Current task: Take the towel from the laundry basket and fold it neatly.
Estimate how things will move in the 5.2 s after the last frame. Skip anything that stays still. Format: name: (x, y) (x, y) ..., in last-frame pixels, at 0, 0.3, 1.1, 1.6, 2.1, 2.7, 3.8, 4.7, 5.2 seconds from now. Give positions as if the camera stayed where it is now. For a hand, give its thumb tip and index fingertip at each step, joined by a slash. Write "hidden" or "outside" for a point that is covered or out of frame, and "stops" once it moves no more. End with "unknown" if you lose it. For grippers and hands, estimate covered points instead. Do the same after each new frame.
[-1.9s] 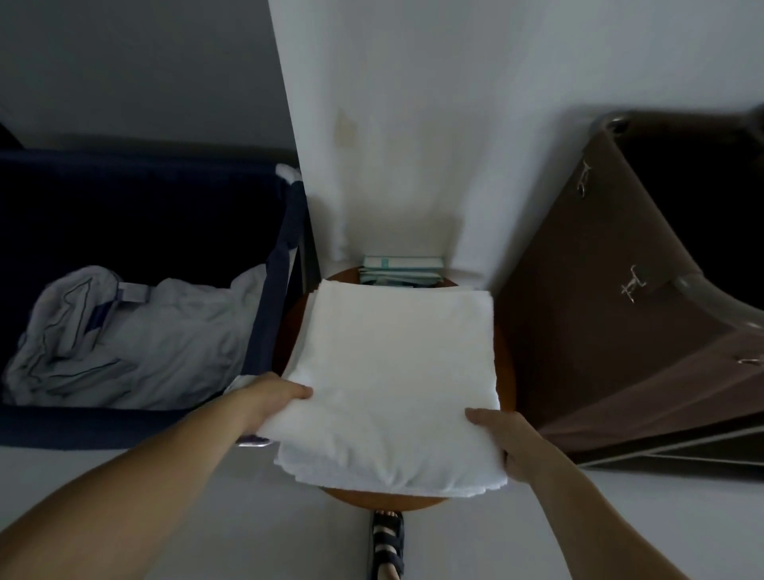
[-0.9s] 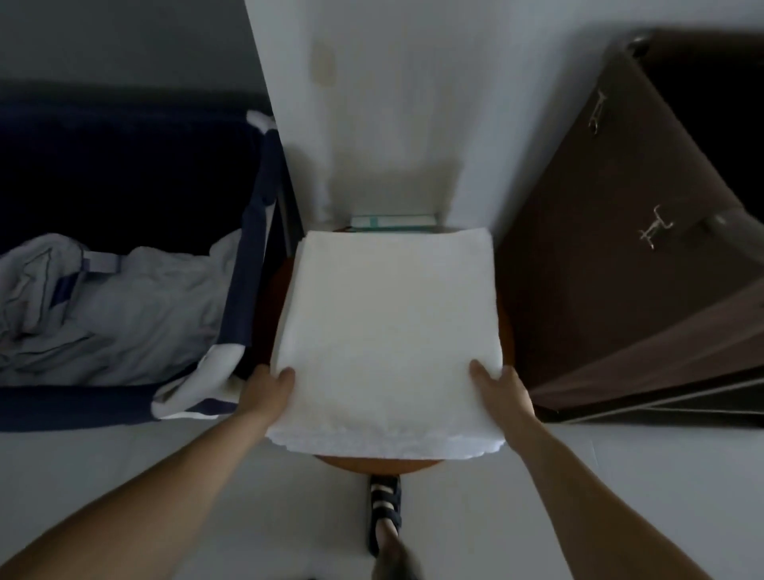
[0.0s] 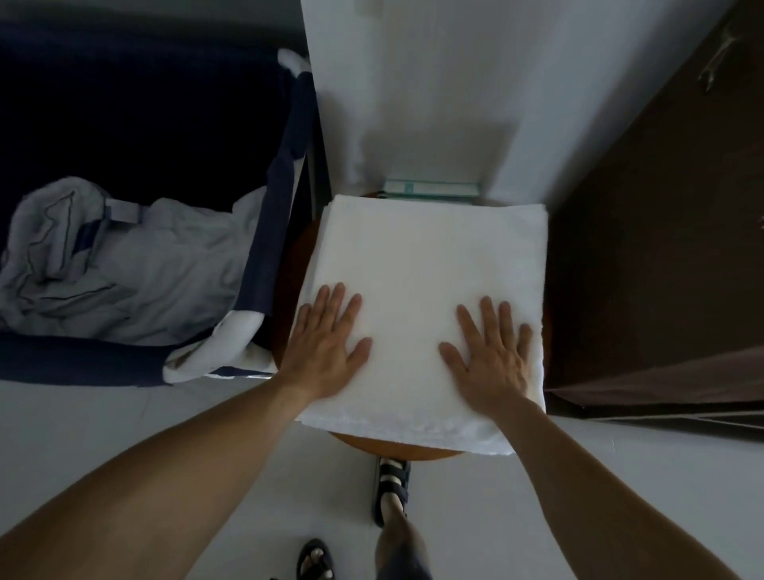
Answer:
white towel: (239, 237) (239, 237) (239, 237) (239, 237) (245, 227) (137, 135) (451, 167) (486, 302) (472, 137)
left hand: (366, 337)/(354, 294) (365, 333)/(352, 290) (103, 208)/(75, 176) (170, 249)/(166, 234) (187, 262)/(181, 243) (162, 178)/(127, 106) outside (450, 373)/(392, 264) (423, 160)/(390, 130)
right hand: (447, 341)/(464, 303) (444, 335)/(464, 298) (156, 194)/(169, 153) (204, 269)/(213, 241) (227, 270)/(224, 261) (141, 122)/(127, 96) outside (479, 267)/(483, 241) (607, 39)/(627, 5)

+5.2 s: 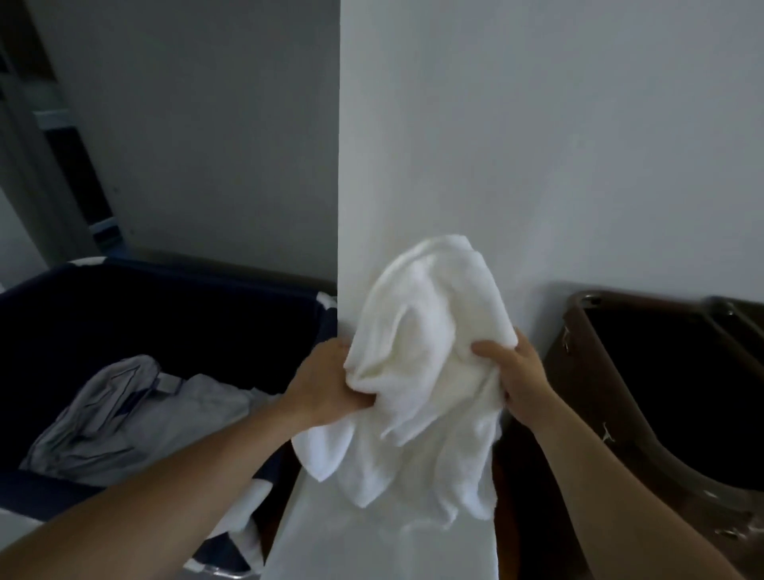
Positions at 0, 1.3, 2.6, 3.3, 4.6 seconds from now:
white towel: (415, 383) (421, 470) (422, 501) (461, 410) (478, 371)
left hand: (388, 395)/(375, 378) (410, 384)/(399, 328) (419, 386)/(418, 392) (430, 325)/(424, 343) (366, 320)/(376, 323)
right hand: (470, 350)/(481, 334) (434, 371)/(434, 382) (418, 385)/(423, 390) (568, 136)/(555, 157) (691, 99)/(668, 127)

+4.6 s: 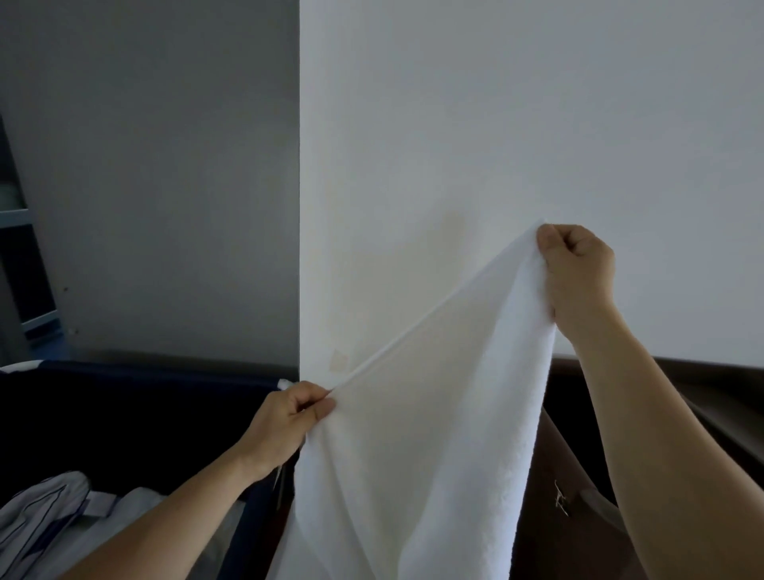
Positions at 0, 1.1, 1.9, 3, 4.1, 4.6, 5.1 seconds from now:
white towel: (436, 442) (445, 457) (434, 424) (424, 512) (361, 406) (356, 435) (336, 423)
left hand: (331, 404)/(340, 406) (412, 393)/(408, 404) (282, 376)/(291, 389) (378, 401)/(380, 402) (310, 241)/(306, 251) (283, 277)/(274, 288) (231, 269)/(227, 280)
right hand: (546, 226)/(536, 243) (474, 248)/(480, 268) (537, 252)/(533, 269) (422, 431)/(396, 417) (444, 378)/(469, 370) (446, 420)/(451, 411) (449, 354)/(472, 354)

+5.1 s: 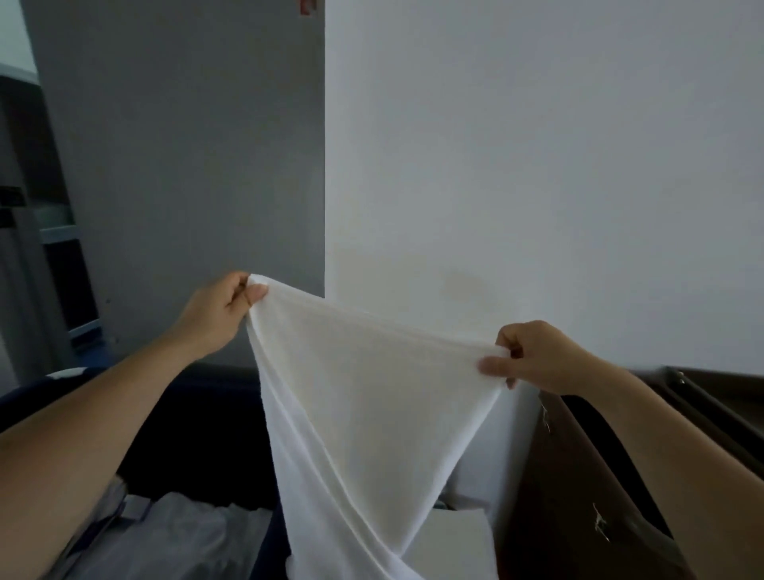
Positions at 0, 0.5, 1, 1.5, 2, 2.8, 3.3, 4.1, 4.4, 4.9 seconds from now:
white towel: (364, 437) (380, 390) (420, 407) (458, 577) (412, 570) (436, 296) outside outside outside outside
left hand: (262, 283)/(257, 293) (245, 201)/(244, 217) (266, 154)/(265, 172) (256, 266)/(264, 282) (271, 378)/(283, 376) (220, 124)/(226, 132) outside (307, 494)/(311, 494) (332, 530)/(327, 539) (332, 500)/(325, 499)
right hand: (479, 367)/(503, 368) (502, 233)/(532, 247) (662, 145)/(702, 145) (685, 309)/(689, 345) (583, 441)/(571, 423) (673, 154)/(688, 138) outside (512, 533)/(512, 531) (477, 552)/(477, 555) (479, 513)/(480, 516)

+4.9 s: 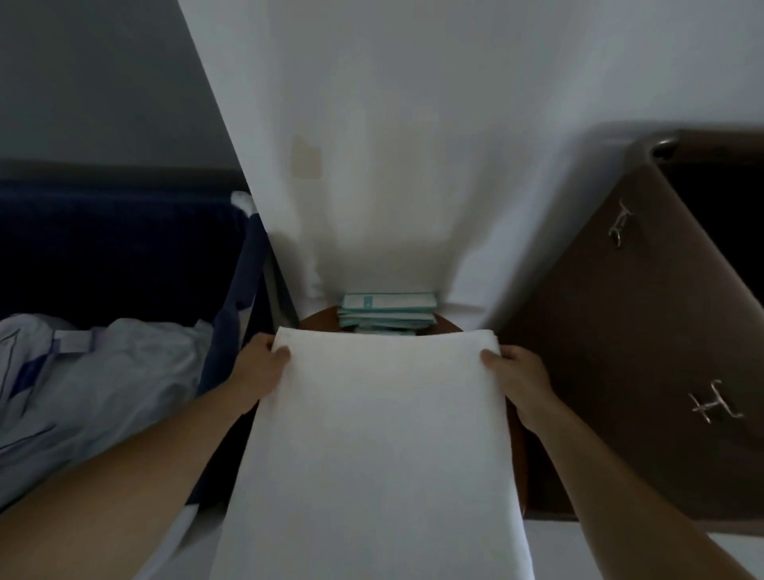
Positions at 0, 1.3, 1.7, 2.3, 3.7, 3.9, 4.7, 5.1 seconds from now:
white towel: (382, 448) (380, 501) (380, 496) (380, 490) (378, 463) (382, 482) (382, 445) (382, 445)
left hand: (286, 344)/(279, 340) (237, 555)/(229, 576) (254, 560)/(232, 551) (269, 547)/(260, 555) (231, 504)/(229, 531) (246, 538)/(242, 554) (350, 530)/(334, 468) (330, 494)/(318, 437)
right hand: (485, 350)/(484, 352) outside (493, 571)/outside (467, 556)/(505, 561) (511, 499)/(519, 512) (503, 543)/(516, 567) (400, 518)/(423, 459) (393, 489)/(415, 432)

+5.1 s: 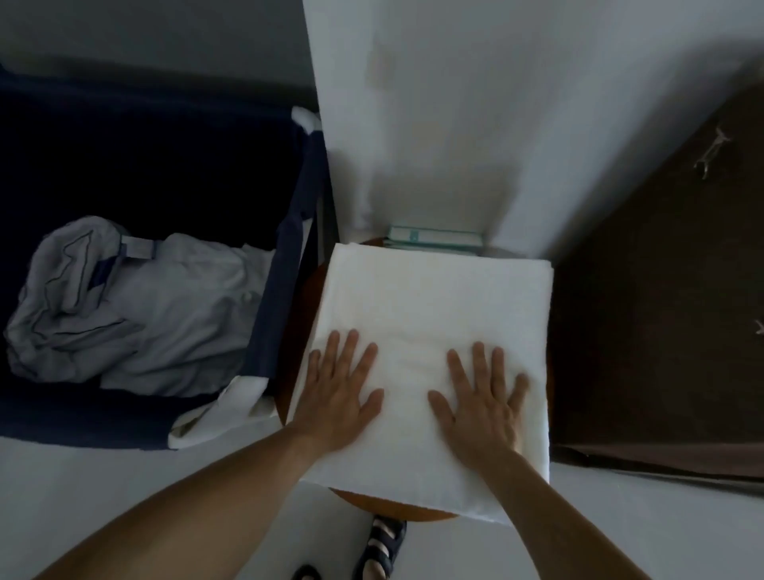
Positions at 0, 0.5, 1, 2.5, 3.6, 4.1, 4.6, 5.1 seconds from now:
white towel: (193, 305) (193, 305) (193, 305) (128, 180) hidden (450, 378) (483, 416) (468, 413)
left hand: (378, 391)/(370, 343) (212, 271)/(191, 232) (158, 273)/(151, 257) (163, 129)/(154, 130) unknown
right hand: (436, 392)/(459, 349) (234, 267)/(251, 219) (192, 294)/(202, 255) (122, 214)/(190, 119) unknown

